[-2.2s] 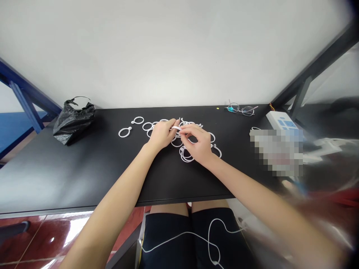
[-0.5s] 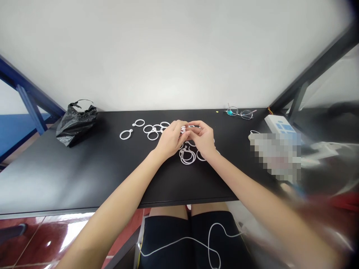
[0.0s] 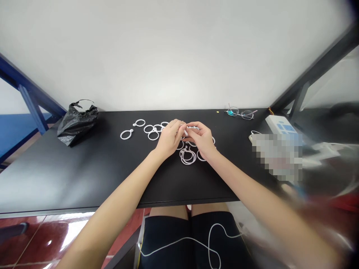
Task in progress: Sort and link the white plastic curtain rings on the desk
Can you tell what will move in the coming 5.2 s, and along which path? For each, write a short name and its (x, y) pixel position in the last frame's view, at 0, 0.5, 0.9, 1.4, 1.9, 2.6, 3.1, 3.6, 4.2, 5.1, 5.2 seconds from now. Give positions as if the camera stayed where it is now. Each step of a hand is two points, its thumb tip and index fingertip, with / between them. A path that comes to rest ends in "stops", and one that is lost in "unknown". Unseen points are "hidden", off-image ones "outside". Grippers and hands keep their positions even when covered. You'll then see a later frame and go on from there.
white plastic curtain ring: (185, 132) (179, 126) hidden hidden hidden (153, 121) (149, 122) (148, 123) (149, 125) (149, 130) (149, 130)
left hand: (184, 125)/(187, 131) (175, 117)/(185, 124) (184, 121)/(192, 126) (185, 121)/(193, 129) (185, 121)/(194, 130) (147, 111)/(151, 120) (147, 119)/(148, 118) (154, 119)/(150, 116) (146, 117)/(151, 118) (163, 111)/(167, 117) (168, 112)/(171, 118)
right hand: (185, 128)/(188, 127) (181, 129)/(185, 128) (183, 128)/(178, 126) (183, 128)/(180, 130) (182, 127)/(179, 129) (182, 128)/(181, 133) (182, 129)/(182, 134) (176, 137)/(178, 141) stops

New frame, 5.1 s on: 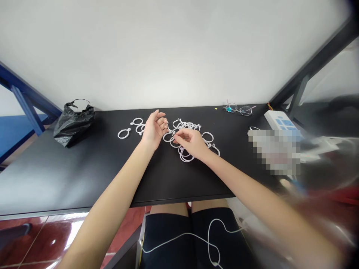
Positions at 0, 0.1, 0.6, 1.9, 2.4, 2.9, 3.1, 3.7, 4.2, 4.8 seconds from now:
white plastic curtain ring: (168, 137) (168, 137) (168, 137) (171, 138) (172, 138) (172, 138) (172, 138) (174, 139) (175, 138) (176, 134)
left hand: (159, 109)/(163, 115) (164, 110)/(168, 116) (174, 114)/(176, 121) (181, 119)/(180, 125) (182, 122)/(181, 126) (183, 123)/(181, 127) (183, 124)/(181, 127) (185, 127)/(182, 130) (185, 126)/(182, 130) (176, 122)/(175, 124)
right hand: (174, 136)/(175, 140) (175, 137)/(174, 140) (179, 141)/(176, 140) (176, 145)/(175, 144) (178, 145)/(175, 145) (179, 145)/(175, 147) (179, 145)/(176, 147) (178, 146)/(175, 148) (178, 145)/(175, 148) (177, 139)/(178, 142)

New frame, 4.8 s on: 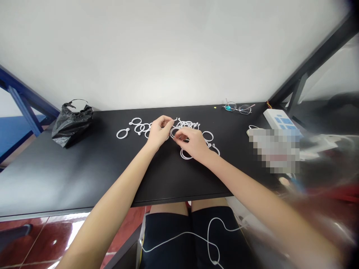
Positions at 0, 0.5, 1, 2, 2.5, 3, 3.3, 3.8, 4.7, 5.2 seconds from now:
left hand: (174, 121)/(174, 123) (178, 122)/(178, 123) (177, 120)/(178, 122) (170, 112)/(174, 132) (171, 113)/(174, 132) (172, 114)/(174, 132) (173, 115)/(174, 132) (177, 118)/(177, 135) (172, 116)/(175, 132) (173, 119)/(176, 134)
right hand: (175, 138)/(177, 141) (178, 134)/(177, 134) (179, 131)/(175, 129) (173, 136)/(174, 137) (173, 137)/(175, 138) (173, 137)/(173, 137) (173, 137)/(173, 137) (176, 139)/(175, 142) (173, 136)/(174, 135) (174, 136)/(175, 137)

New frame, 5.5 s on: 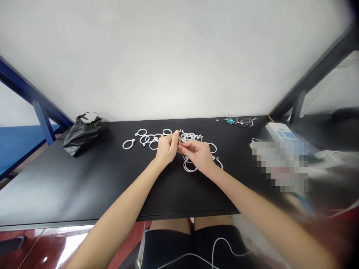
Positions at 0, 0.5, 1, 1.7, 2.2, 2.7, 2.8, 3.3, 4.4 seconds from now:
white plastic curtain ring: (179, 144) (180, 143) (163, 137) (158, 135) (154, 135) hidden hidden hidden hidden
white plastic curtain ring: hidden hidden (167, 147) (167, 147) (167, 147) (168, 147) (169, 146) (170, 146) (180, 144)
left hand: (177, 131)/(181, 145) (178, 132)/(179, 147) (171, 129)/(166, 139) (164, 130)/(161, 137) (153, 133)/(158, 127) (168, 144)/(171, 143) (168, 146)/(171, 144) (169, 146)/(172, 144) (183, 142)/(178, 141)
right hand: (178, 149)/(179, 149) (179, 149)/(180, 148) (180, 145)/(181, 142) (183, 148)/(180, 146) (182, 151)/(179, 151) (183, 151)/(181, 151) (183, 151)/(181, 151) (182, 150)/(181, 151) (183, 143)/(180, 139)

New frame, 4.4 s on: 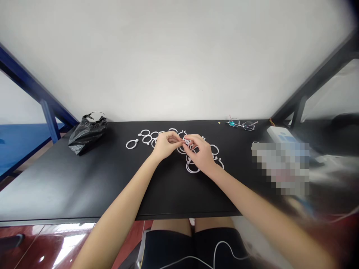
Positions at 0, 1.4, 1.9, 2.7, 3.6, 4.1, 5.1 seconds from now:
white plastic curtain ring: (183, 145) (183, 147) (188, 145) (187, 146) (168, 139) (170, 139) hidden
left hand: (186, 143)/(180, 142) (188, 141)/(180, 143) (187, 137)/(187, 150) (183, 141)/(182, 153) (173, 138)/(171, 141) (174, 136)/(175, 135) (176, 141)/(175, 130)
right hand: (185, 144)/(183, 140) (187, 135)/(192, 149) (187, 138)/(192, 152) (185, 139)/(192, 152) (186, 141)/(185, 137) (188, 141)/(186, 139) (206, 123)/(206, 126)

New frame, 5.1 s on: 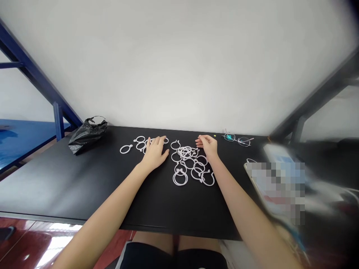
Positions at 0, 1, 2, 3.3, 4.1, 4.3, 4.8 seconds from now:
white plastic curtain ring: (176, 146) (177, 148) (180, 147) (166, 144) hidden hidden hidden
left hand: (168, 150)/(169, 139) (179, 152)/(180, 152) (179, 151)/(180, 148) (170, 145)/(170, 137) (167, 147)/(166, 144) (170, 146)/(171, 145) (181, 156)/(183, 156)
right hand: (199, 135)/(199, 138) (192, 138)/(190, 141) (183, 142)/(181, 145) (190, 141)/(190, 142) (189, 146)/(190, 146) stops

